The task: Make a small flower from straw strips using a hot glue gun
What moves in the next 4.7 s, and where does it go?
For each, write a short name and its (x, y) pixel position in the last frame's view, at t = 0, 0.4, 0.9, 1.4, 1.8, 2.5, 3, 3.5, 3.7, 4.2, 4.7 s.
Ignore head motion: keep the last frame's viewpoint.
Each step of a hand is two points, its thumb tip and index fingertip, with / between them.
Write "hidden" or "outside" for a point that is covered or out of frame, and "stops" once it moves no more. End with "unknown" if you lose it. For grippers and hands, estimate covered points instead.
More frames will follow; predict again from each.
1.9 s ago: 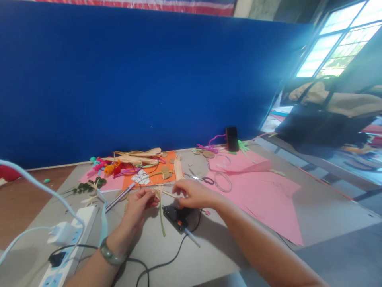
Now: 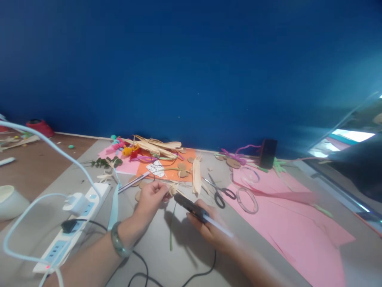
black hot glue gun: (192, 207) (191, 207) (190, 207) (191, 207) (191, 207) (190, 208) (189, 208) (189, 208) (189, 208) (190, 208) (193, 217)
right hand: (190, 212)/(197, 218) (189, 212)/(198, 219) (189, 212)/(196, 220) (189, 212)/(196, 220) (190, 213)/(198, 219) (189, 214)/(198, 220) (189, 215)/(197, 220) (189, 215)/(198, 221) (189, 215)/(198, 219) (190, 216)/(198, 221) (215, 224)/(203, 219)

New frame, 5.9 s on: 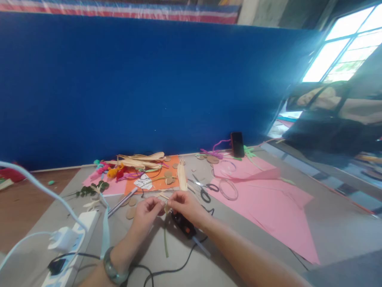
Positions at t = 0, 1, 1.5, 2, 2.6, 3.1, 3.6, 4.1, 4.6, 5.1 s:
left hand: (165, 201)/(163, 207) (165, 204)/(163, 208) (168, 205)/(163, 208) (164, 201)/(162, 203) (166, 203)/(163, 207) (168, 204)/(164, 210) (169, 206)/(162, 211) (165, 205)/(165, 207) (169, 211)/(168, 215) (167, 211)/(166, 215)
right hand: (168, 202)/(170, 205) (172, 194)/(175, 198) (171, 196)/(174, 200) (171, 194)/(175, 199) (170, 197)/(173, 200) (170, 197)/(173, 201) (167, 204)/(172, 201) (168, 202)/(173, 199) (167, 204)/(172, 203) (167, 206)/(171, 204)

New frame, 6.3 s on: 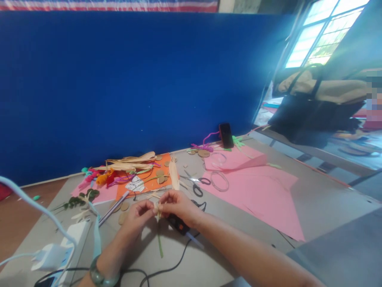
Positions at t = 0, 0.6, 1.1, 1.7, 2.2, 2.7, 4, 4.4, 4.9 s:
black-handled scissors: (196, 181) (196, 181) (196, 181) (196, 181) (196, 181) (196, 183) (186, 179) (172, 197) (170, 197)
small straw flower: (158, 208) (155, 199) (154, 201) (145, 195) (145, 195) hidden (142, 193) stops
left hand: (159, 208)/(153, 214) (150, 201)/(149, 206) (152, 201)/(151, 210) (143, 196)/(142, 203) (144, 196)/(143, 203) unknown
right hand: (157, 207)/(161, 202) (161, 203)/(164, 203) (158, 211)/(161, 209) (188, 172)/(189, 172) (199, 179)/(197, 181) (201, 178)/(198, 179) (181, 185)/(185, 193) (169, 203)/(172, 208) (169, 202)/(174, 209)

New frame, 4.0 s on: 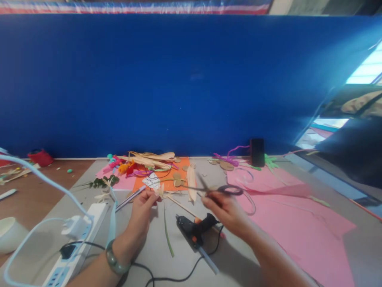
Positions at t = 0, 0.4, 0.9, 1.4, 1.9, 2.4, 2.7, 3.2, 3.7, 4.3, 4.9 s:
black-handled scissors: (209, 191) (188, 204) (187, 204) (186, 204) (186, 202) (198, 202) (197, 201) (202, 206) (183, 221) stops
right hand: (204, 195)/(205, 205) (186, 210)/(187, 216) (187, 209)/(190, 218) (186, 209)/(191, 219) (187, 208)/(191, 217) (195, 207)/(186, 196) (208, 211)/(189, 188) (200, 218)/(191, 191) (184, 235)/(179, 232) (182, 235)/(178, 235) (183, 235)/(178, 236)

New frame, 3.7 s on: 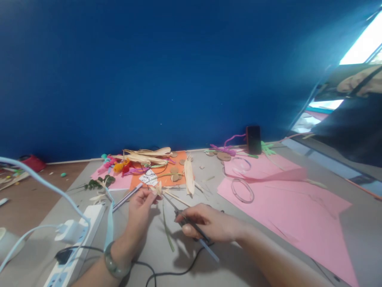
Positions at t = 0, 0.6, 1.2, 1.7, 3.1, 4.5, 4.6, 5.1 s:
left hand: (155, 191)/(155, 196) (157, 191)/(155, 197) (158, 192)/(156, 198) (157, 192)/(156, 198) (158, 192)/(157, 199) (163, 197)/(158, 195) stops

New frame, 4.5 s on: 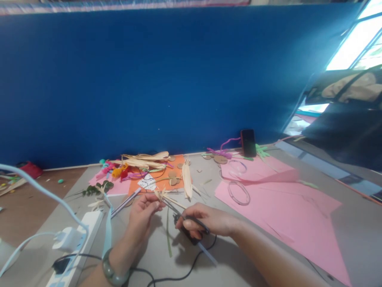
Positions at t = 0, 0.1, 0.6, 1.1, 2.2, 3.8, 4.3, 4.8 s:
black-handled scissors: (181, 214) (181, 214) (180, 215) (181, 213) (181, 213) (217, 190) stops

